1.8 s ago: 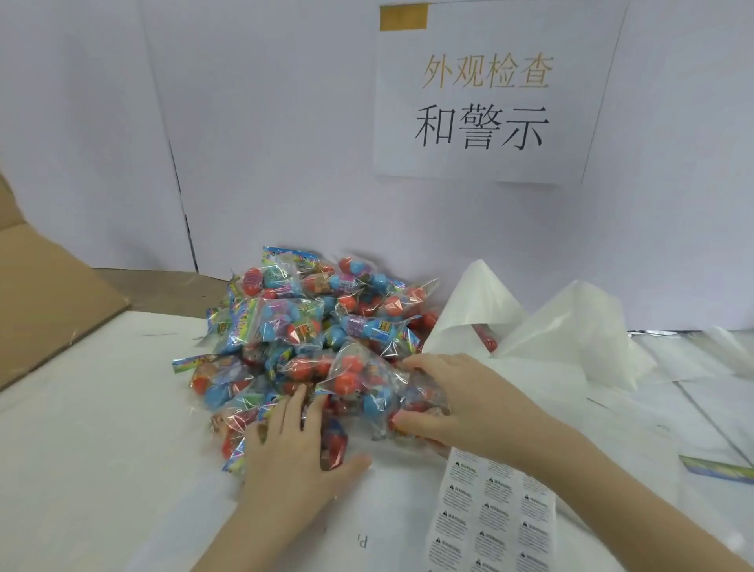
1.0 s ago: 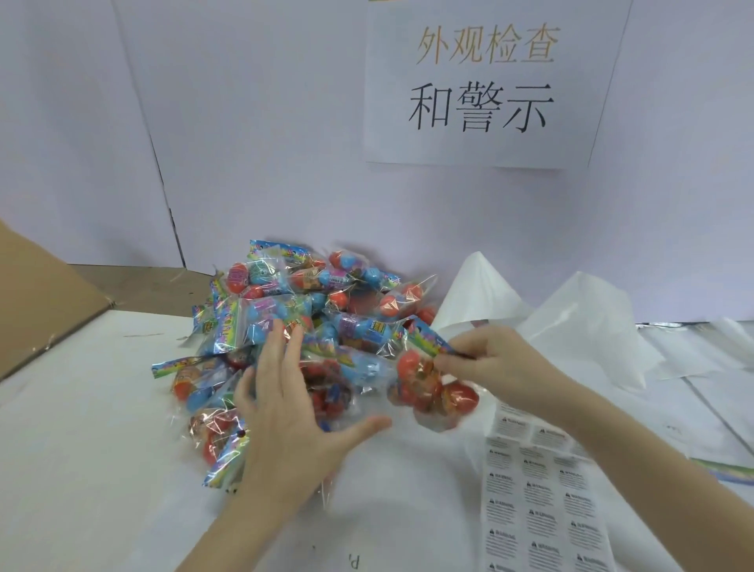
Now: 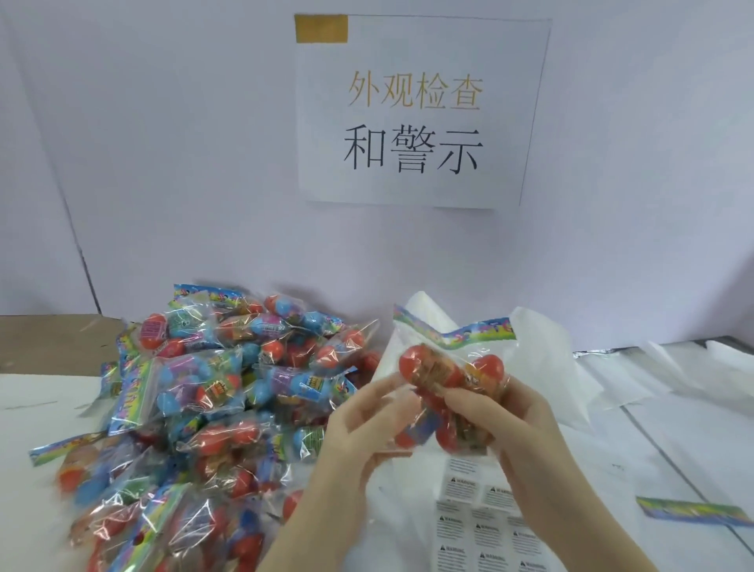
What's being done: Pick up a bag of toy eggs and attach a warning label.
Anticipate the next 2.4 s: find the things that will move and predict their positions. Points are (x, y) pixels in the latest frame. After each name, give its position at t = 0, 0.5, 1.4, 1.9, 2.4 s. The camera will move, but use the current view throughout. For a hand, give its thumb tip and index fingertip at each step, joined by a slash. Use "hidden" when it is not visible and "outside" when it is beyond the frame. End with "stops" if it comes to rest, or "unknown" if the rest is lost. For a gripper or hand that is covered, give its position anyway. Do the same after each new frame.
bag of mostly red toy eggs: (450, 387) (437, 399) (397, 398) (439, 426) (410, 397)
left hand: (432, 419)/(435, 392) (434, 414)/(445, 391) (422, 418)/(428, 403) (452, 440)/(461, 444) (418, 416)/(426, 403)
right hand: (439, 406)/(435, 399) (434, 430)/(436, 375) (428, 431)/(439, 369) (442, 436)/(425, 433) (468, 419)/(465, 396)

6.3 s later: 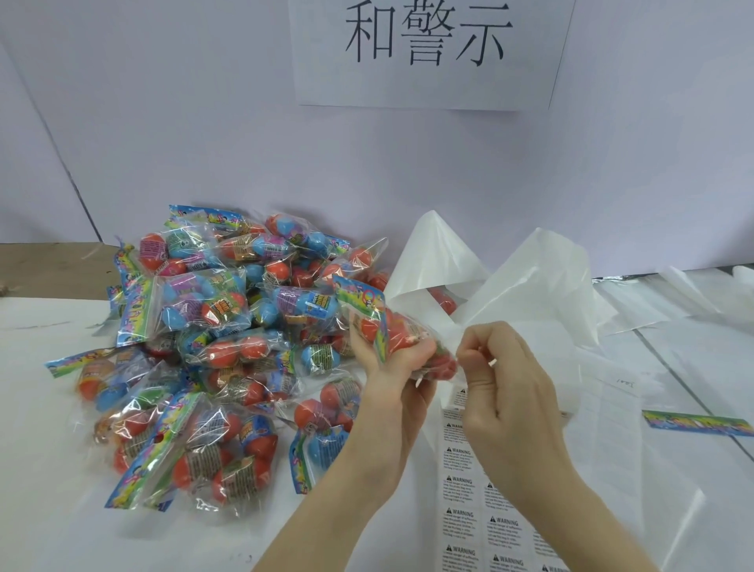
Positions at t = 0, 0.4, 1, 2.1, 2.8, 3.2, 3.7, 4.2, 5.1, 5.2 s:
bag of mostly red toy eggs: (397, 335) (419, 321) (451, 300) (458, 310) (407, 299) (400, 322) (394, 331) (380, 326) (393, 331) (393, 331)
small white warning label: (475, 374) (475, 374) (475, 374) (475, 374) (475, 374) (475, 374) (468, 370) (464, 367) (450, 388) (449, 390)

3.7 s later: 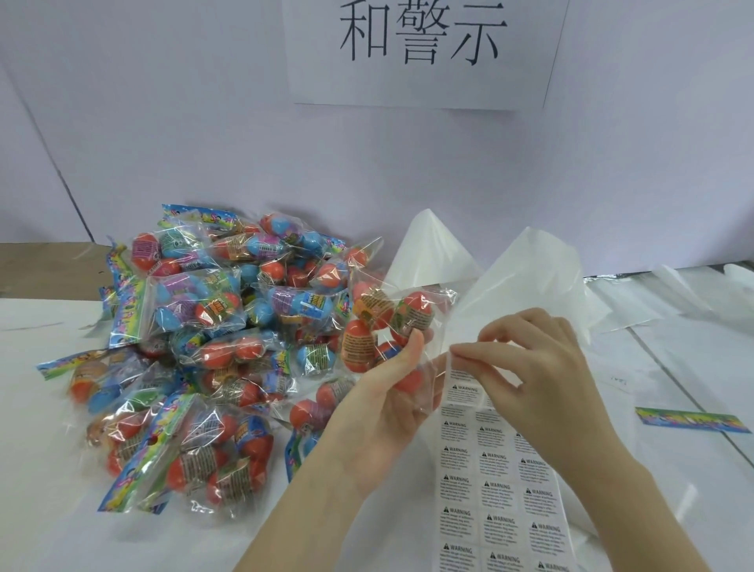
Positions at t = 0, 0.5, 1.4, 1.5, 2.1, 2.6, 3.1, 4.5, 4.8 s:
bag of mostly red toy eggs: (390, 330) (375, 326) (388, 331) (388, 331) (376, 336) (347, 310) (385, 319) (397, 319) (405, 322)
small white warning label: (463, 369) (459, 366) (445, 388) (444, 389) (437, 398) (473, 337) (490, 326) (451, 338) (454, 351)
long backing strip of warning labels: (494, 462) (472, 464) (474, 462) (477, 459) (464, 461) stops
left hand: (433, 332)/(446, 344) (415, 324)/(437, 324) (434, 339)/(438, 332) (439, 342)/(441, 336) (420, 339)/(424, 334) (406, 327)/(382, 322) (408, 334)/(405, 334) (437, 345)/(425, 332) (440, 348)/(446, 340)
right hand: (454, 356)/(454, 351) (450, 361)/(446, 344) (445, 355)/(455, 364) (444, 356)/(452, 364) (445, 362)/(444, 376) (474, 325)/(487, 335) (499, 323)/(488, 315) (449, 337)/(490, 285) (474, 325)/(431, 359)

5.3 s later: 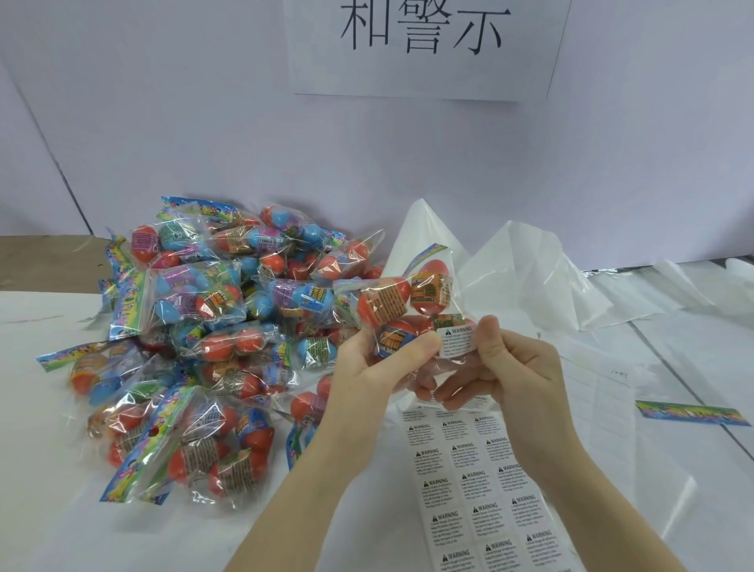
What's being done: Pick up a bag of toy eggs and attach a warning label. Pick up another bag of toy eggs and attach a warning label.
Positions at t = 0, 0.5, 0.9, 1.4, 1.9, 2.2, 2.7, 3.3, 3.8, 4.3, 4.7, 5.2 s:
bag of mostly red toy eggs: (409, 315) (410, 314) (411, 314) (709, 307) stops
bag of blue and red toy eggs: (307, 414) (307, 414) (307, 414) (307, 414) (334, 406) (326, 359) (499, 324) (455, 351) (470, 353) (466, 319) (462, 313) (443, 359)
left hand: (438, 341)/(441, 334) (439, 343)/(442, 332) (451, 344)/(444, 343) (397, 303)/(371, 314) (352, 417)/(309, 369) (352, 373)/(311, 407) (454, 371)/(477, 319) (460, 356)/(449, 336) (469, 365)/(460, 338) (443, 335)/(470, 348) (429, 310)/(456, 329) (461, 342)/(463, 357)
right hand: (481, 316)/(429, 351) (482, 312)/(431, 365) (469, 320)/(447, 380) (503, 311)/(517, 260) (397, 402)/(406, 408) (401, 387)/(402, 401) (580, 263)/(441, 324) (474, 348)/(466, 310) (563, 283)/(555, 273) (461, 337)/(448, 329) (497, 308)/(464, 361) (451, 359)/(448, 324)

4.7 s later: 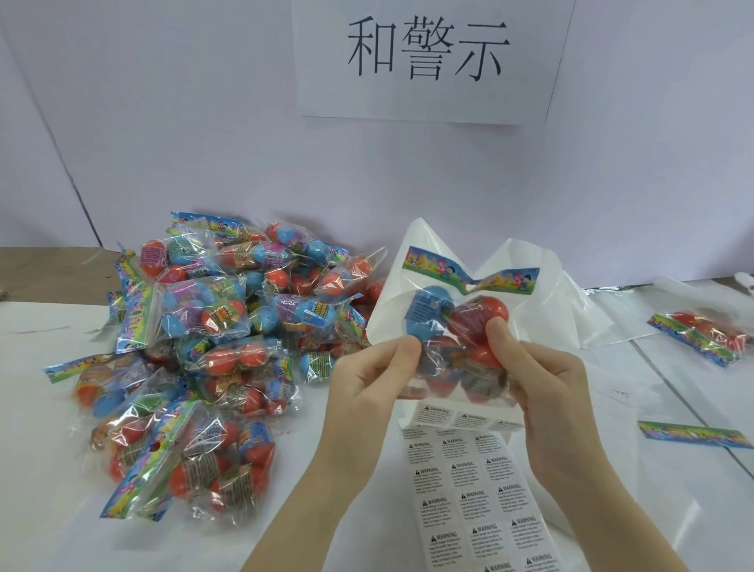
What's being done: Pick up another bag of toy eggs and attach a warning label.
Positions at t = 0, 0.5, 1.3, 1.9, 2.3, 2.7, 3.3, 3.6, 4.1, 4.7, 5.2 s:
bag of blue and red toy eggs: (461, 334) (442, 379) (475, 331) (434, 352) (407, 334) (407, 342) (412, 348) (384, 336) (410, 350) (412, 352) (418, 354)
left hand: (429, 328)/(456, 347) (460, 361)/(463, 376) (431, 332)/(424, 337) (463, 362)/(458, 347) (447, 351)/(437, 337) (450, 357)/(441, 338) (463, 367)/(441, 350) (445, 359)/(416, 325) (451, 356)/(441, 347) stops
right hand: (496, 328)/(464, 380) (451, 377)/(448, 342) (507, 325)/(505, 300) (466, 347)/(463, 311) (469, 342)/(473, 321) (464, 353)/(457, 318) (479, 349)/(471, 352) (480, 337)/(473, 324) (462, 351)/(460, 340) (486, 339)/(469, 332) (497, 346)/(480, 348)

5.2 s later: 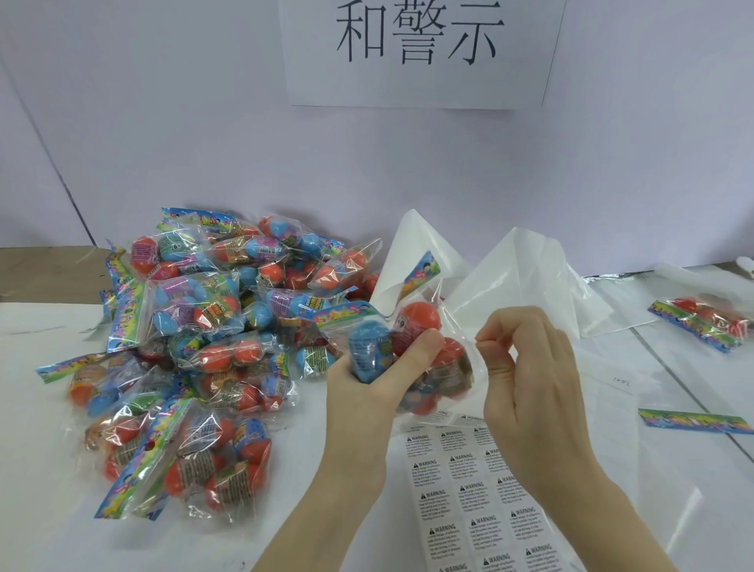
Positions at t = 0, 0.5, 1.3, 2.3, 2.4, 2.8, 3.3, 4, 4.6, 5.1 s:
bag of blue and red toy eggs: (409, 347) (421, 351) (423, 353) (453, 321) (454, 322) (445, 318) (442, 295) (439, 342) (478, 306) (405, 318)
left hand: (445, 345)/(433, 344) (466, 347)/(449, 343) (452, 346)/(452, 352) (426, 360)/(464, 362) (421, 356)/(459, 356) (409, 351)/(444, 353) (456, 344)/(472, 334) (468, 376)/(463, 353) (414, 322)/(401, 297) (431, 338)/(422, 331)
right hand: (494, 337)/(476, 339) (471, 317)/(444, 364) (472, 320)/(444, 368) (477, 305)/(469, 328) (448, 344)/(464, 323) (498, 318)/(454, 326) (471, 331)/(482, 299) (456, 377)/(432, 348) (473, 313)/(482, 307) (457, 344)/(467, 294)

